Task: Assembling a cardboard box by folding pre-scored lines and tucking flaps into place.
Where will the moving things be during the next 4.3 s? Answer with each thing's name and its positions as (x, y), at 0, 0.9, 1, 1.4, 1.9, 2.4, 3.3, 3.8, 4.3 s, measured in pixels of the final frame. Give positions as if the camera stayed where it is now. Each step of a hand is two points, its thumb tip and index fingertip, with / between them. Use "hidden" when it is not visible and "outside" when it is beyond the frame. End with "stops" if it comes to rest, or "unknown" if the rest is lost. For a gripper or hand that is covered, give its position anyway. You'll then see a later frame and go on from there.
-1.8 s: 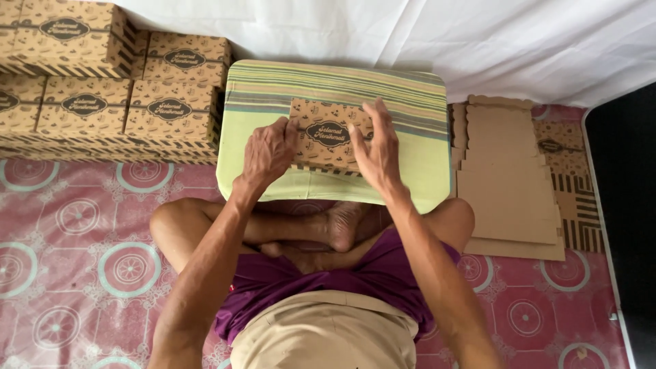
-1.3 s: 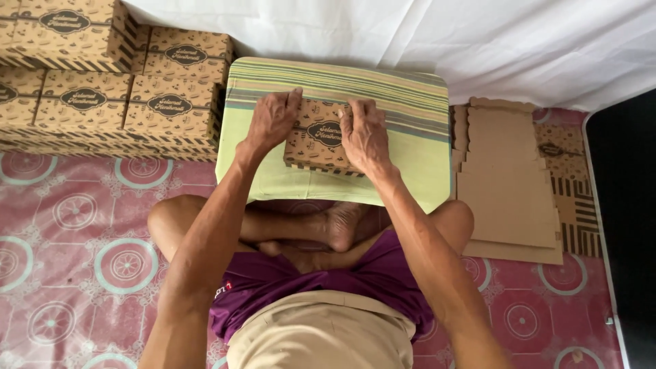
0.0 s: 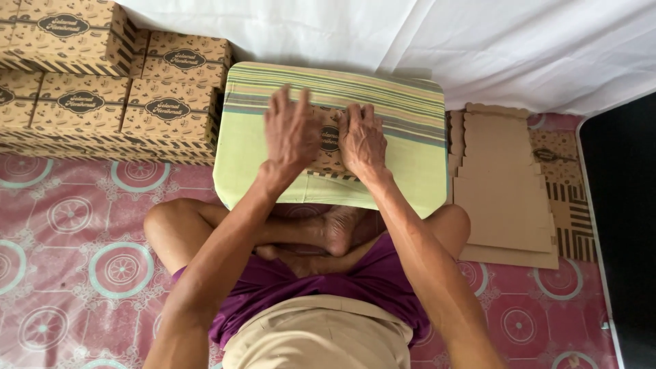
left hand: (321, 110)/(307, 98) (361, 110)/(356, 116) (348, 107)/(347, 116) (308, 104)/(304, 112) (347, 118)/(340, 113) (307, 109)/(292, 97) (293, 127)/(300, 104) (317, 170)/(307, 134) (280, 163)/(296, 136)
right hand: (340, 110)/(347, 119) (368, 113)/(362, 117) (370, 111)/(363, 117) (367, 113)/(359, 116) (364, 111)/(358, 111) (368, 108)/(364, 104) (356, 177)/(358, 155) (353, 176)/(356, 159) (358, 174)/(354, 159)

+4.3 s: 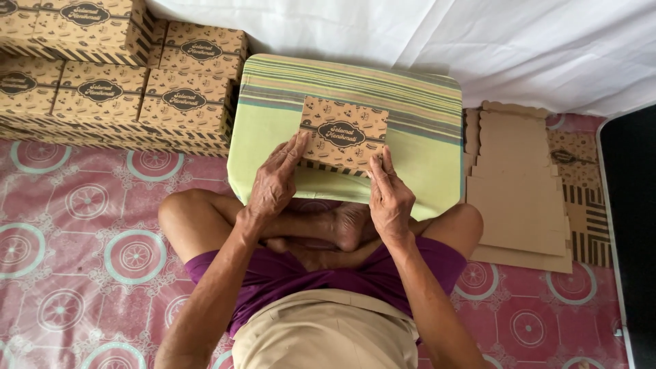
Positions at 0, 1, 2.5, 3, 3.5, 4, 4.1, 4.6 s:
printed brown cardboard box: (341, 135) (345, 133) (174, 39) (179, 33) stops
left hand: (294, 158)/(312, 132) (307, 159)/(323, 148) (158, 60)/(133, 61) (222, 79)/(207, 47) (224, 81)/(210, 43) (276, 106)/(259, 78) (289, 118)/(274, 92) (295, 126)/(280, 104)
right hand: (372, 171)/(369, 156) (367, 171)/(368, 161) (317, 177)/(312, 163) (315, 177)/(312, 161) (316, 177)/(314, 161) (416, 188)/(417, 172) (458, 195)/(462, 183) (470, 211)/(500, 201)

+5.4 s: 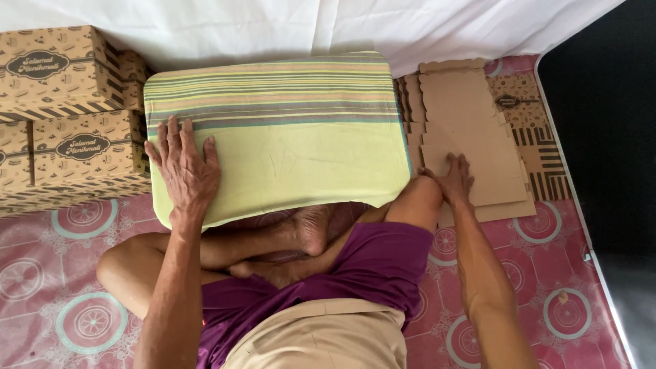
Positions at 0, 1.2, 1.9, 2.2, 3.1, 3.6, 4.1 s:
flat cardboard box blank: (467, 134) (466, 133) (466, 132) (467, 132) (486, 131) (409, 128) (299, 123)
left hand: (212, 138)/(191, 121) (212, 139)/(191, 120) (212, 139)/(191, 121) (211, 139)/(190, 121) (209, 141)/(188, 123) (298, 178)/(276, 140) (251, 179)/(251, 142)
right hand: (423, 167)/(450, 153) (430, 169)/(451, 160) (468, 170)/(465, 171) (480, 163)/(479, 164) (535, 132)/(537, 139) (437, 124)/(442, 133) (324, 144)/(323, 142)

